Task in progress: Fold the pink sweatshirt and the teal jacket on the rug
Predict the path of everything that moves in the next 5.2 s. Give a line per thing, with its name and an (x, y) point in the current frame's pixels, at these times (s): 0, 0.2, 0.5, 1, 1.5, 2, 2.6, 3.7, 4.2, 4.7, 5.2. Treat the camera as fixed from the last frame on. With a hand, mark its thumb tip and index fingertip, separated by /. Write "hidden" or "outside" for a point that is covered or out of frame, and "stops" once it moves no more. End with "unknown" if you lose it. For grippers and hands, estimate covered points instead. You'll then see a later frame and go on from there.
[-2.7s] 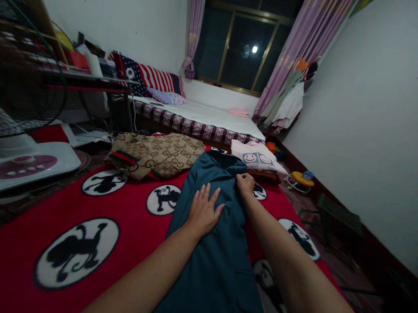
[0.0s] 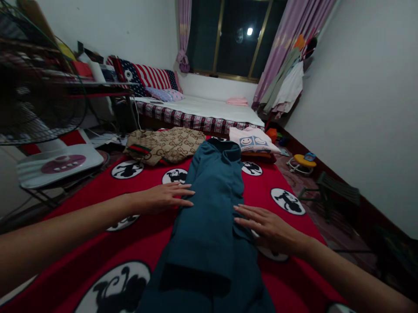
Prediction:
teal jacket: (210, 222) (212, 217) (210, 213) (217, 166) (218, 178) (216, 215) (213, 215) (210, 216) (208, 214) (210, 213) (210, 218)
left hand: (173, 202)/(194, 207) (179, 214)/(196, 218) (185, 216)/(198, 223) (199, 165)/(198, 170) (198, 194)/(192, 182) (198, 187)/(190, 180) (195, 184)/(194, 171) (214, 180)/(210, 167) (204, 174)/(201, 171) (204, 176)/(202, 177) (215, 180)/(214, 181)
right hand: (256, 235)/(235, 222) (249, 242)/(226, 240) (237, 246)/(224, 247) (242, 160)/(238, 167) (241, 193)/(246, 179) (249, 186)/(253, 178) (234, 184)/(235, 171) (214, 179)/(215, 171) (208, 175)/(215, 177) (226, 173)/(225, 178) (238, 170)/(240, 177)

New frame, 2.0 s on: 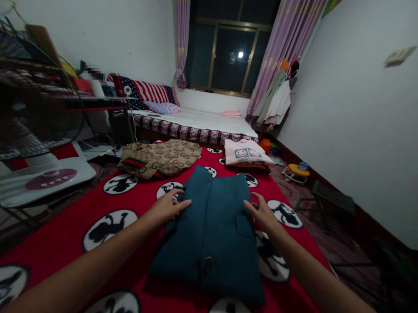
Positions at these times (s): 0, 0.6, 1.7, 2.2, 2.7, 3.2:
left hand: (193, 201)/(185, 193) (191, 197)/(190, 184) (210, 192)/(205, 179) (200, 187)/(197, 183) (199, 188)/(198, 189) (211, 193)/(210, 193)
right hand: (245, 199)/(248, 190) (230, 197)/(230, 183) (210, 191)/(211, 183) (204, 188)/(211, 189) (221, 185)/(221, 190) (233, 182)/(235, 189)

